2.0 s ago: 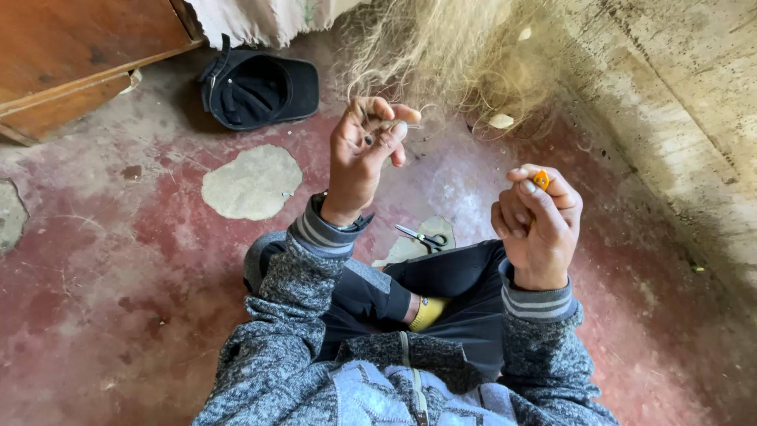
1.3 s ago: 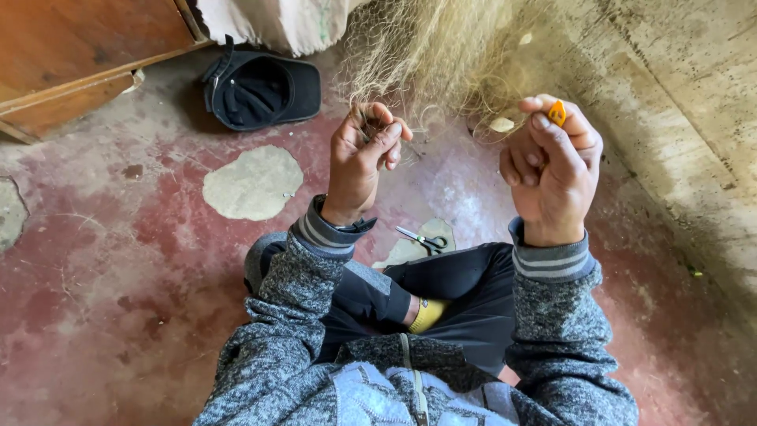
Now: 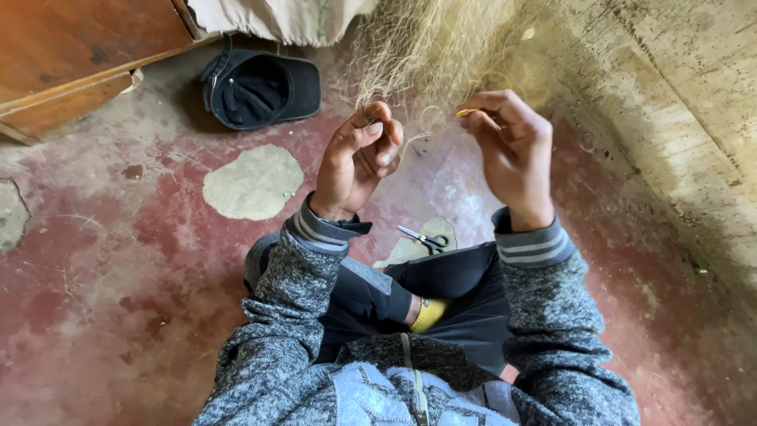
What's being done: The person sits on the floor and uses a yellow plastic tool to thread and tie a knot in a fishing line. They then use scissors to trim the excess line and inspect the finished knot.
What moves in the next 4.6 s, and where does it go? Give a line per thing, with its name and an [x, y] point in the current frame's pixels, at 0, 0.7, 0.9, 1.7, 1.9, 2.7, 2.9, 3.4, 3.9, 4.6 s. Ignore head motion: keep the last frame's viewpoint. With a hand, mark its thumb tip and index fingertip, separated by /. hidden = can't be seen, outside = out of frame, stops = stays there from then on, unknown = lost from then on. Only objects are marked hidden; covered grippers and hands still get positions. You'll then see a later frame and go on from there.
yellow plastic netting needle: [470, 114] [454, 138] [457, 142] [453, 143] [452, 145] [454, 149] [467, 133] [485, 305] [503, 322] [503, 322]
pale nylon fishing net: [438, 53] [434, 49] [437, 50] [441, 46] [443, 43] [445, 45] [446, 42] [452, 5] outside outside
left hand: [379, 125]/[385, 114] [390, 125]/[393, 114] [389, 127]/[395, 114] [386, 145]/[396, 126] [375, 136]/[390, 122] [356, 127]/[395, 124] [345, 115]/[387, 115] [340, 107]/[386, 108] [327, 91]/[374, 90] [319, 97]/[368, 89]
right hand: [470, 112]/[463, 106] [464, 133]/[443, 136] [468, 140]/[447, 140] [464, 141]/[448, 138] [461, 143]/[448, 140] [463, 148]/[449, 144] [470, 140]/[474, 114] [480, 297]/[484, 298] [462, 190]/[458, 171] [431, 232]/[433, 228]

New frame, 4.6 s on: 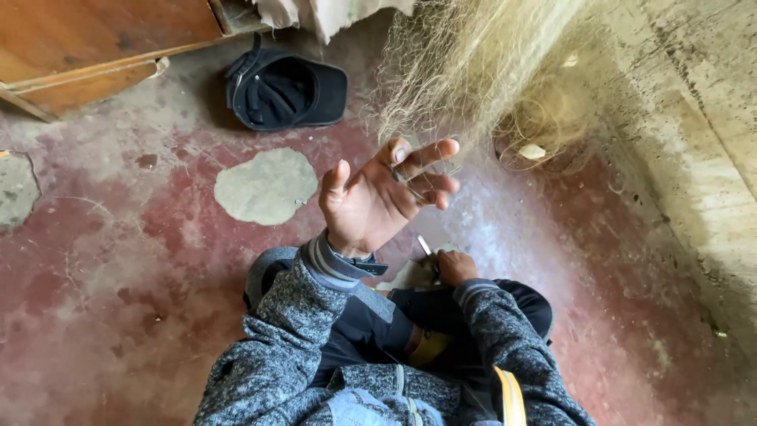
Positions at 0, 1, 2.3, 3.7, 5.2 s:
black-handled scissors: [431, 256] [426, 247] [467, 285] [462, 266] [458, 181]
pale nylon fishing net: [475, 65] [477, 79] [474, 85] [458, 101] [465, 83]
left hand: [343, 165]/[399, 162] [337, 169]/[396, 170] [348, 173]/[402, 169] [350, 178]/[404, 166] [326, 150]/[389, 154]
right hand: [442, 265]/[443, 260] [430, 260]/[437, 252] [458, 331]/[456, 270] [446, 293]/[463, 246] [459, 198]/[467, 168]

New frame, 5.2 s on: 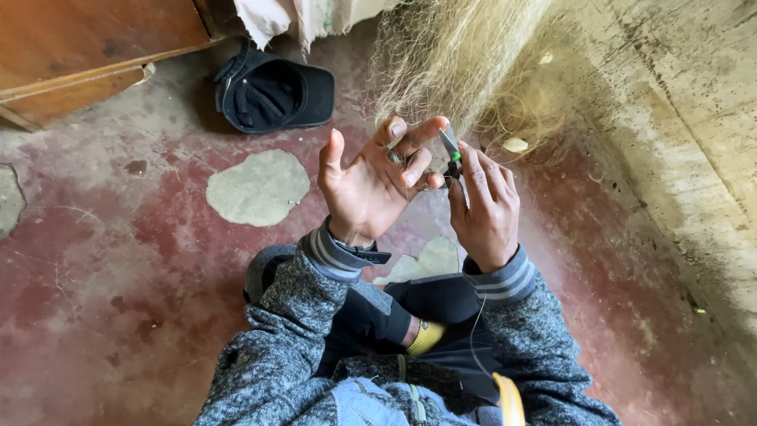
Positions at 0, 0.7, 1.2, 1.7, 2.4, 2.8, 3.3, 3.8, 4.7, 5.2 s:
yellow plastic netting needle: [510, 402] [510, 402] [510, 402] [510, 402] [510, 402] [510, 402] [510, 402] [510, 402] [514, 209] [538, 207]
black-handled scissors: [454, 157] [479, 162] [503, 206] [507, 183] [502, 184] [495, 182] [495, 183] [473, 224] [442, 243] [442, 243]
pale nylon fishing net: [459, 62] [460, 57] [462, 58] [464, 61] [458, 60] [458, 61] [459, 60] [468, 61] [512, 64] [568, 92]
left hand: [331, 131]/[390, 132] [334, 136]/[391, 137] [353, 147]/[403, 142] [357, 152]/[406, 144] [358, 159]/[405, 145] [363, 161]/[406, 147] [362, 163]/[405, 146] [365, 155]/[410, 140] [384, 160]/[433, 160] [435, 172]/[468, 190]
right hand: [455, 176]/[462, 145] [454, 182]/[485, 142] [471, 230]/[504, 185] [529, 202]/[516, 168] [529, 208]/[511, 171] [526, 205]/[506, 171] [528, 210]/[506, 174] [476, 240]/[471, 226] [538, 216]/[512, 215] [567, 209]/[552, 212]

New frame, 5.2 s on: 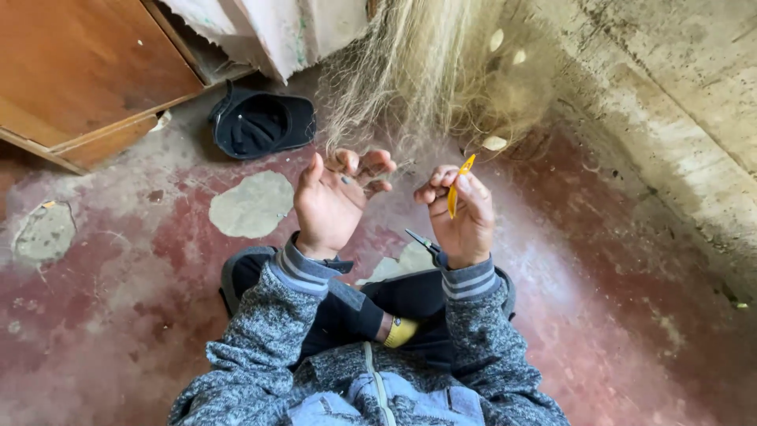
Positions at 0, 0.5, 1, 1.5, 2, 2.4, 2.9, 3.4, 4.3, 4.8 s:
yellow plastic netting needle: [458, 186] [473, 194] [471, 186] [447, 189] [433, 156] [418, 152] [408, 178] [442, 159] [376, 107] [361, 116]
pale nylon fishing net: [420, 69] [455, 89] [459, 86] [416, 38] [371, 44] [347, 40] [347, 30] [390, 57] [385, 41] [386, 37]
left hand: [318, 154]/[352, 168] [389, 154]/[389, 163] [411, 152]/[394, 144] [372, 117]/[367, 122] [327, 105]/[310, 135] [320, 97]/[300, 126] [303, 89]/[290, 122] [338, 110]/[326, 139] [337, 112]/[327, 140] [325, 105]/[322, 121]
right hand: [462, 179]/[446, 184] [486, 192]/[471, 194] [482, 183]/[469, 185] [447, 177]/[435, 178] [424, 144]/[415, 146] [404, 138]/[393, 140] [392, 163]/[382, 160] [431, 153]/[421, 144] [379, 110]/[380, 82] [357, 100]/[345, 92]

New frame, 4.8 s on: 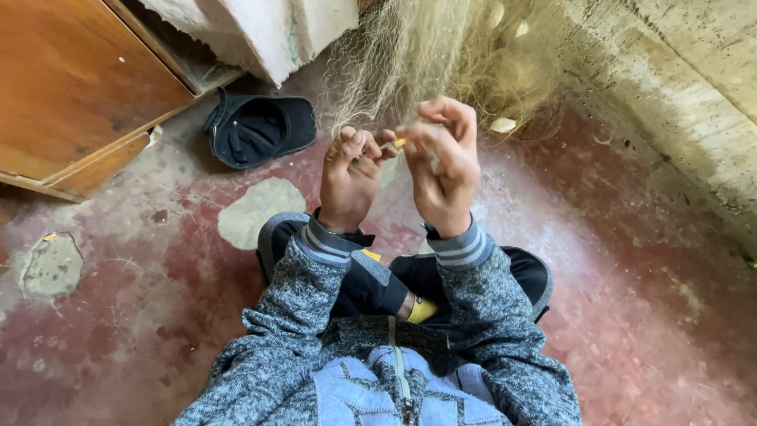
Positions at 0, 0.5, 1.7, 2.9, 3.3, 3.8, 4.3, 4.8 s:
yellow plastic netting needle: [401, 143] [308, 321] [436, 166] [429, 241] [417, 247] [413, 253] [473, 220] [430, 242]
pale nylon fishing net: [423, 57] [430, 67] [410, 73] [397, 82] [392, 83] [388, 86] [399, 76] [397, 75]
left hand: [362, 134]/[360, 151] [373, 149]/[378, 144] [387, 162]/[384, 155] [371, 169]/[370, 163] [367, 171]/[366, 165] [365, 173]/[363, 166] [380, 139]/[384, 138] [375, 130]/[380, 140]
right hand: [408, 139]/[396, 133] [311, 301]/[307, 307] [430, 170]/[424, 152] [410, 232]/[398, 222] [402, 241]/[390, 231] [399, 245]/[387, 237] [452, 218]/[441, 209] [415, 235]/[401, 232]

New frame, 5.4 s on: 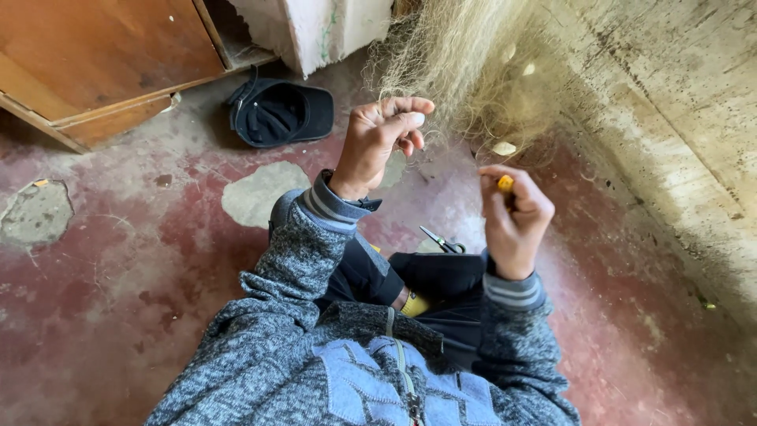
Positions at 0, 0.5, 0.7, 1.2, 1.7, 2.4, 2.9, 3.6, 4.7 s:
yellow plastic netting needle: [505, 185] [526, 77] [514, 72] [518, 102] [527, 138] [472, 175] [426, 107] hidden [407, 82]
pale nylon fishing net: [455, 57] [461, 53] [459, 50] [459, 51] [457, 47] [450, 48] [455, 34] [416, 44] [431, 11]
left hand: [424, 111]/[429, 106] [442, 119]/[437, 124] [442, 120]/[435, 127] [421, 101]/[426, 98] [413, 96]/[411, 83] [408, 84]/[395, 88] [401, 101]/[404, 78] [384, 72]/[391, 82] [393, 75]/[395, 74]
right hand: [487, 179]/[479, 171] [525, 74]/[512, 75] [520, 67]/[506, 68] [503, 101]/[494, 95] [503, 131]/[496, 130] [457, 172]/[447, 170] [406, 116]/[396, 117] [429, 36]/[426, 50] [415, 81]/[413, 85]

